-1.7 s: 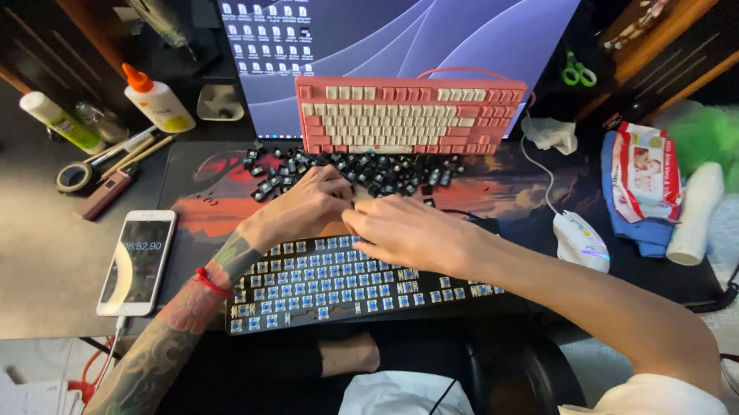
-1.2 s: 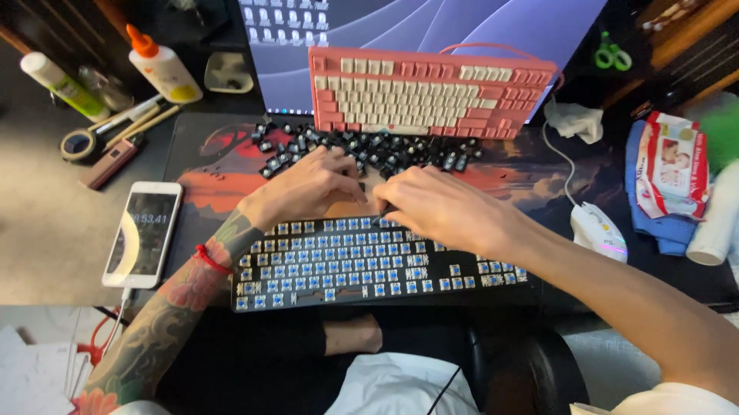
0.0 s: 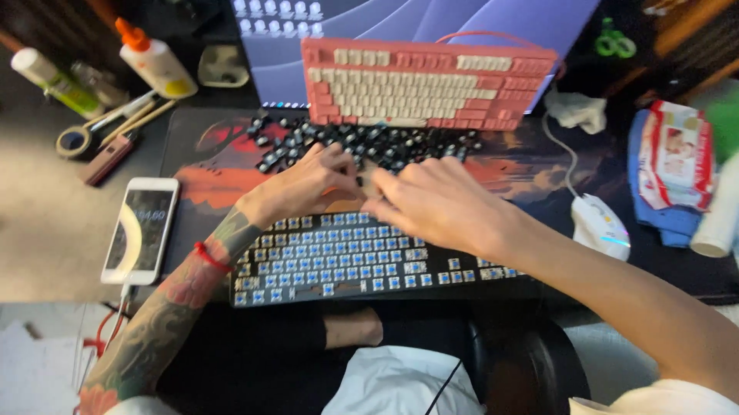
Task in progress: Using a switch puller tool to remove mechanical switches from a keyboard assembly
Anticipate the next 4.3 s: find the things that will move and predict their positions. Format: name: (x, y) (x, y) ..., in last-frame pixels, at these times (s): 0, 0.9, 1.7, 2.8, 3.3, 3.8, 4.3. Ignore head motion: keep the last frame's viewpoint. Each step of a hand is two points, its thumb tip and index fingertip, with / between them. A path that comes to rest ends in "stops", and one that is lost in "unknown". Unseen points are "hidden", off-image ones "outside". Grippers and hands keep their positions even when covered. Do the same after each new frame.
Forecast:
black-handled screwdriver: hidden (382, 207) (504, 170) (533, 192) stops
left hand: (355, 202)/(352, 204) (361, 199)/(364, 204) (359, 200)/(369, 203) (326, 131)/(360, 89) (332, 143)/(362, 108) (340, 136)/(372, 104) (340, 130)/(371, 101)
right hand: (372, 207)/(391, 200) (432, 206)/(405, 192) (516, 176)/(510, 167) (416, 148)/(415, 132) (428, 152)/(418, 125) (424, 148)/(417, 122) (418, 148)/(413, 126)

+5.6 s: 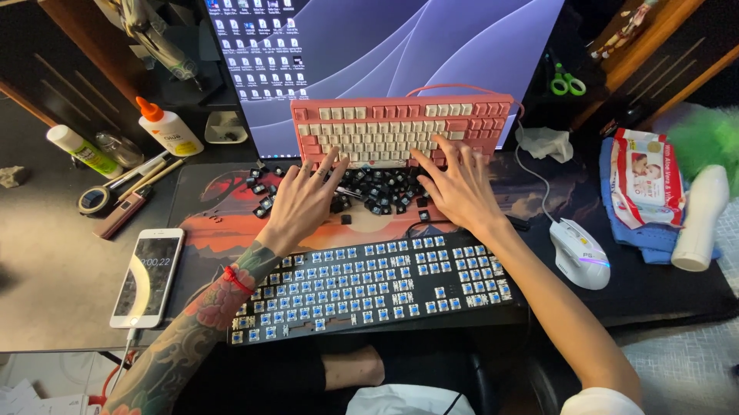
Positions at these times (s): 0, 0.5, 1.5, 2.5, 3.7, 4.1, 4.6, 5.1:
left hand: (320, 193)/(346, 160) (316, 195)/(343, 164) (317, 191)/(342, 164) (318, 175)/(343, 148) (314, 183)/(334, 159) (309, 181)/(327, 157) (321, 182)/(339, 162) (320, 189)/(334, 164)
right hand: (420, 177)/(414, 152) (417, 167)/(409, 138) (439, 180)/(427, 156) (417, 175)/(407, 154) (385, 179)/(374, 156) (354, 188)/(349, 164) (403, 184)/(399, 166) (430, 166)/(421, 139)

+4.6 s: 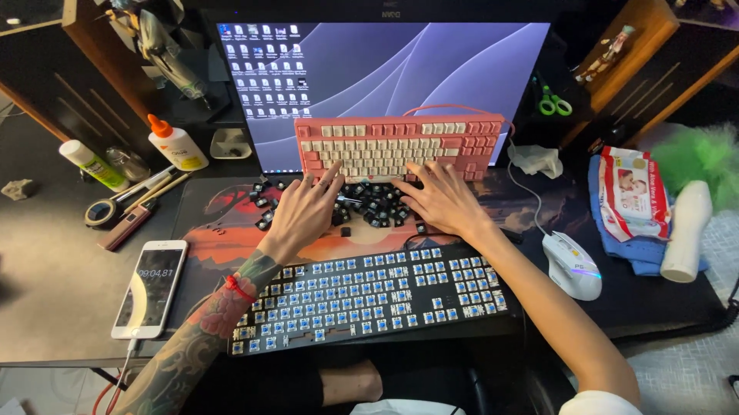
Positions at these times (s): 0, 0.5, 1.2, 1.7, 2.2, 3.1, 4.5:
black-handled screwdriver: (506, 234) (506, 234) (506, 234) (506, 234) (479, 238) (435, 245) (338, 231)
small metal switch puller: (349, 201) (346, 205) (341, 204) (336, 205) (302, 224) hidden hidden
left hand: (323, 197)/(341, 177) (321, 203)/(335, 179) (317, 201)/(332, 179) (315, 202)/(326, 183) (298, 236)/(302, 226) (333, 255)/(330, 256) (352, 246)/(351, 249)
right hand: (402, 199)/(398, 182) (427, 182)/(418, 156) (428, 180)/(420, 157) (355, 193)/(343, 169) (449, 199)/(438, 174) (463, 243)/(462, 232) (385, 253)/(393, 252)

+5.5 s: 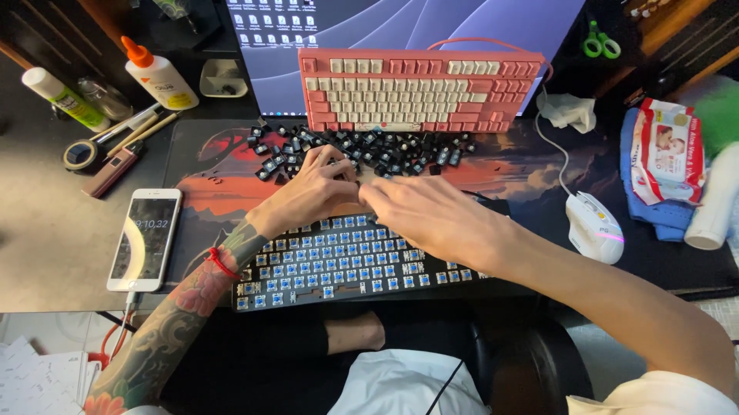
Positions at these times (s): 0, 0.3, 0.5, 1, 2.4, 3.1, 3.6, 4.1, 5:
right hand: (382, 219)/(374, 200) (375, 209)/(367, 188) (373, 205)/(385, 187) (386, 212)/(365, 190) (396, 210)/(401, 199) (388, 216)/(376, 212) (408, 206)/(397, 203) (394, 215)/(398, 215) (404, 217)/(403, 214)

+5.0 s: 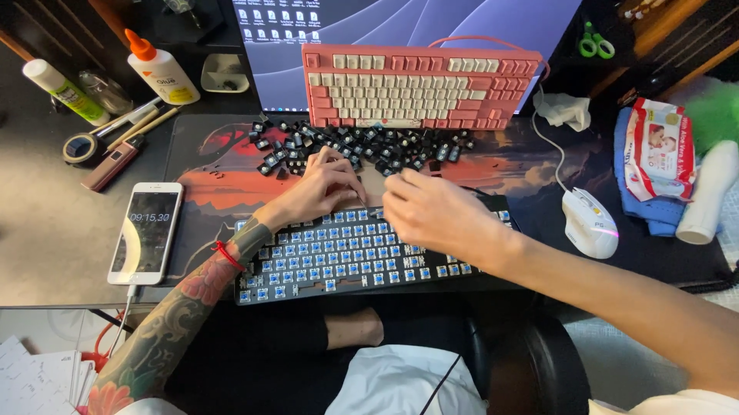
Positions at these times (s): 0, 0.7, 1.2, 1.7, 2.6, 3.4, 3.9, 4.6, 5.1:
black keyboard with exposed blue switches: (376, 250) (376, 250) (376, 250) (376, 250) (376, 250) (376, 250) (376, 250) (359, 242) (383, 245)
black-handled screwdriver: hidden hidden (470, 221) (488, 227) (508, 222) (493, 227) (496, 225) (471, 236) (505, 212)
small metal switch puller: (364, 202) (362, 194) hidden hidden (329, 277) (351, 309) (292, 260) (215, 196) (248, 218)
left hand: (358, 196)/(363, 198) (356, 189)/(361, 191) (186, 157)/(201, 158) (178, 165)/(190, 165) (319, 288)/(311, 268) (352, 322)/(340, 292) (319, 279)/(318, 248) (227, 200)/(210, 222) (257, 241)/(245, 240)
right hand: (405, 209)/(405, 206) (427, 207)/(407, 201) (480, 231)/(468, 210) (492, 241)/(486, 217) (509, 230)/(508, 214) (497, 240)/(493, 218) (499, 238)/(497, 216) (450, 288)/(481, 229) (480, 272)/(512, 201)

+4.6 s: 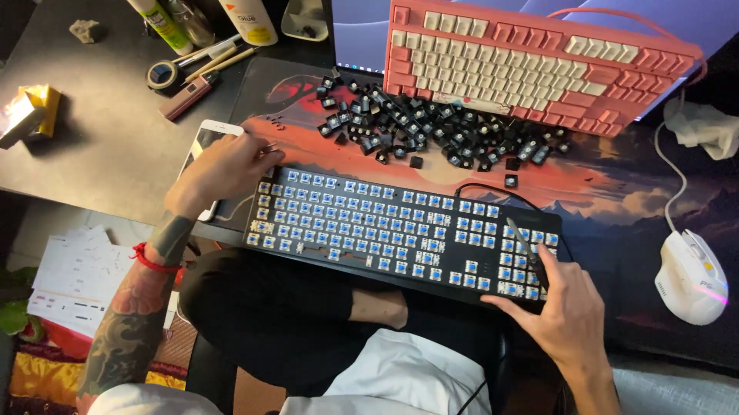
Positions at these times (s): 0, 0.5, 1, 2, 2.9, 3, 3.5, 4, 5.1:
black keyboard with exposed blue switches: (402, 233) (427, 241) (406, 248) (397, 248) stops
black-handled screwdriver: (530, 254) (582, 237) (556, 221) (526, 216) (493, 191) (494, 190) (490, 193) (488, 194) (471, 198)
small metal switch puller: (270, 148) (297, 176) (285, 207) (438, 181) (441, 184) stops
left hand: (280, 154)/(261, 173) (301, 202)/(290, 197) (281, 232)/(261, 230) (439, 175)/(425, 173) (446, 180)/(433, 177) (446, 180)/(434, 175) (445, 178)/(431, 176) (445, 179)/(429, 176) (435, 170)/(441, 177)
right hand: (489, 302)/(546, 249) (529, 294)/(595, 227) (519, 280)/(565, 210) (534, 211)/(535, 204) (493, 189)/(495, 183) (492, 186)/(496, 180) (489, 190)/(491, 184) (488, 191)/(491, 185) (458, 212)/(469, 191)

